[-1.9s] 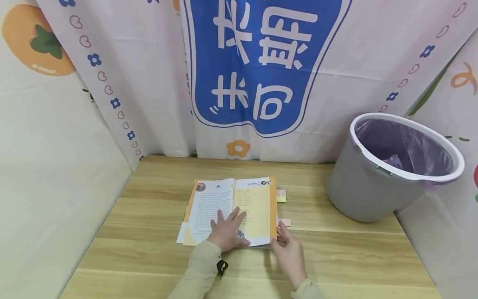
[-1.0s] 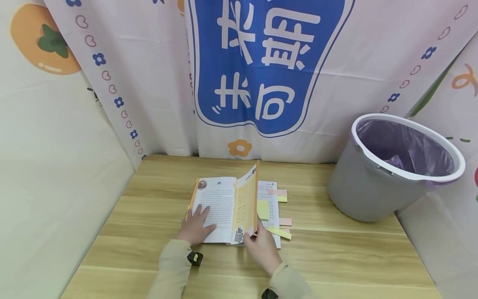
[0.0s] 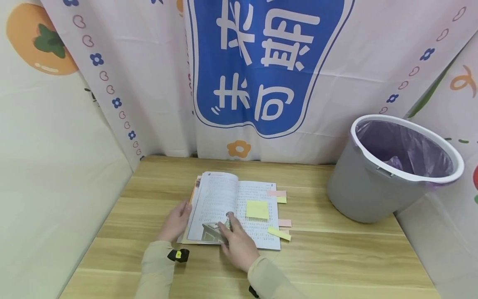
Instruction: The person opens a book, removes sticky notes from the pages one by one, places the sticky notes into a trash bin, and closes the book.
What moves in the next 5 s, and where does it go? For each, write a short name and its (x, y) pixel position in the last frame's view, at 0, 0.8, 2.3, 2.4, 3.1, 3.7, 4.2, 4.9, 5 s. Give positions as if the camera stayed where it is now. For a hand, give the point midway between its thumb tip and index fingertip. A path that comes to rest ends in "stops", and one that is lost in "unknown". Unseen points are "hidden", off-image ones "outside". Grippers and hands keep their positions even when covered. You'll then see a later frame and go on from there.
left hand: (184, 200) (207, 208) (235, 222) stops
right hand: (214, 232) (214, 236) (251, 216) (250, 215) (248, 214) (247, 216) (247, 216) (254, 202) (255, 200)

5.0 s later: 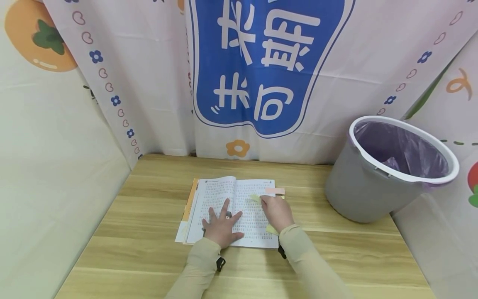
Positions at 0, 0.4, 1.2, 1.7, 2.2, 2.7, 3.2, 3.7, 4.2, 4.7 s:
yellow square sticky note: (257, 199) (262, 192) (340, 146) (395, 132) (393, 137) hidden hidden hidden hidden hidden
right hand: (254, 200) (260, 190) (343, 148) (400, 133) (395, 139) (381, 143) (381, 138) (350, 158) (307, 197) (284, 223)

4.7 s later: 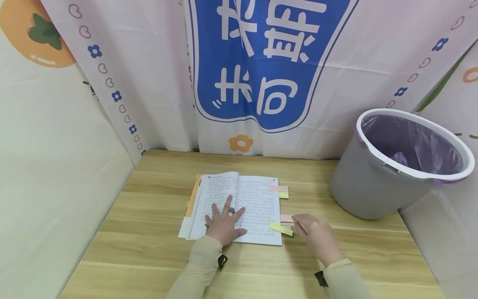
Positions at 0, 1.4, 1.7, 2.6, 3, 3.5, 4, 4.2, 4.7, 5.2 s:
yellow sticky note strip: (281, 229) (281, 229) (281, 229) (275, 229) (274, 228) (275, 227) (277, 226) (285, 218) (325, 182) (403, 129)
right hand: (287, 220) (267, 232) (270, 234) (278, 233) (278, 231) (278, 231) (279, 225) (287, 216) (330, 185) (410, 137)

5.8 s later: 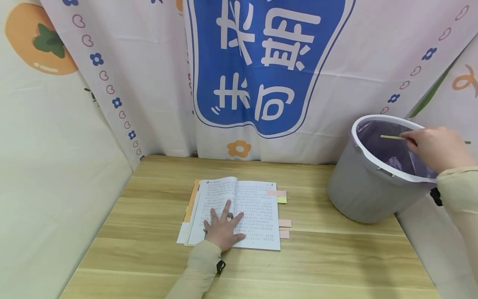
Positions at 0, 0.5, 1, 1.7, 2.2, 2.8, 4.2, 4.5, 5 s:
right hand: (397, 138) (387, 145) (385, 126) (328, 162) (300, 187) (289, 201) (273, 195) stops

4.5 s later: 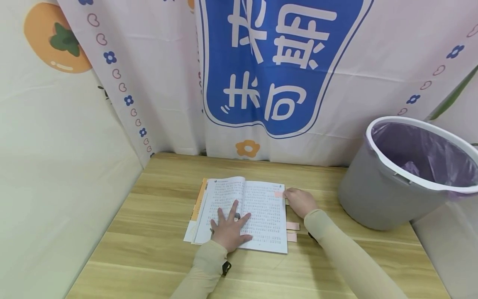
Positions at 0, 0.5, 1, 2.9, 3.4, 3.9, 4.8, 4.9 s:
pink sticky note strip: (280, 194) (281, 194) (282, 191) (422, 146) (412, 148) (408, 158) hidden hidden
right hand: (279, 195) (280, 194) (281, 190) (427, 151) (415, 154) (406, 156) (413, 149) (409, 149)

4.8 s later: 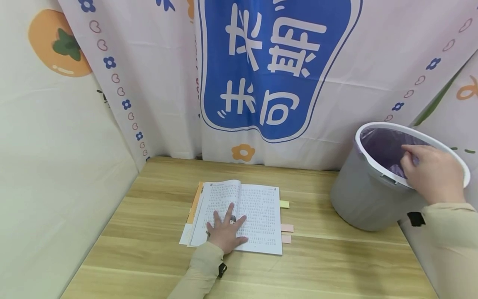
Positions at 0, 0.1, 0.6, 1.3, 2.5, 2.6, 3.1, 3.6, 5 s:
right hand: (398, 151) (394, 151) (316, 206) (277, 231) (270, 226) (270, 225) (269, 222) (266, 219) (222, 223)

